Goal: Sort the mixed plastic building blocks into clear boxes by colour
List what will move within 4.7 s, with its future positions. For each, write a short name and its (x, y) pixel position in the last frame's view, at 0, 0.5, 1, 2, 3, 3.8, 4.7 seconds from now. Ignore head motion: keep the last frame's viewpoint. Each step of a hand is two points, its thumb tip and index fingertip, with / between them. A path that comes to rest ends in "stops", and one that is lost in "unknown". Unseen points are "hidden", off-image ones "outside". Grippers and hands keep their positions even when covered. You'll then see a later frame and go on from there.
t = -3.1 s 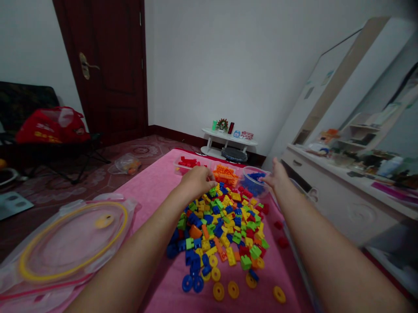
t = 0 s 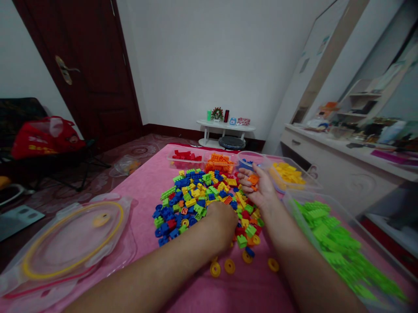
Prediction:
handful of orange blocks: (253, 182) (238, 187) (229, 193) hidden hidden hidden hidden
handful of yellow blocks: hidden hidden hidden hidden hidden (220, 188) (228, 188)
right hand: (252, 165)/(243, 169) (235, 170)/(228, 176) (225, 172)/(217, 180) (220, 183)/(221, 183) (218, 224)/(217, 210) (219, 194)/(221, 190) (231, 173)/(225, 178)

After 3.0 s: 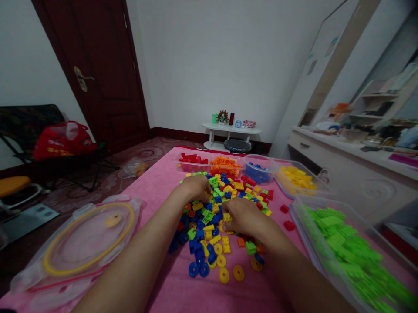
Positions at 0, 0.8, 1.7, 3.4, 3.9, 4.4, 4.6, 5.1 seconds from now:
handful of yellow blocks: hidden (228, 192) (236, 192) (268, 178) hidden hidden hidden hidden
left hand: (207, 202)/(212, 195) (214, 189)/(215, 192) (236, 186)/(239, 185) (222, 173)/(221, 171) (219, 171)/(219, 171) (196, 189)/(196, 185) (193, 197)/(191, 192) (189, 201)/(197, 192)
right hand: (226, 228)/(225, 214) (227, 198)/(228, 194) (238, 177)/(233, 181) (276, 165)/(275, 167) unknown

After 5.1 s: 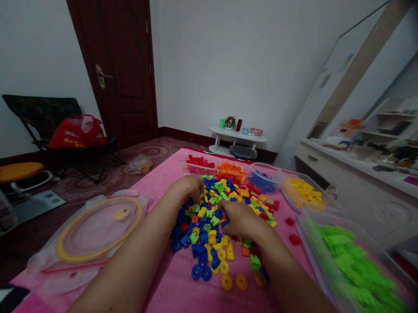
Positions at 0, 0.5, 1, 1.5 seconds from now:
a few blue blocks: hidden hidden (225, 215) (227, 191)
left hand: (195, 203)/(203, 195) (201, 201)/(208, 197) (211, 199)/(216, 197) (227, 174)/(233, 188)
right hand: (228, 228)/(219, 211) (228, 219)/(221, 213) (227, 218)/(222, 213) (234, 185)/(233, 178)

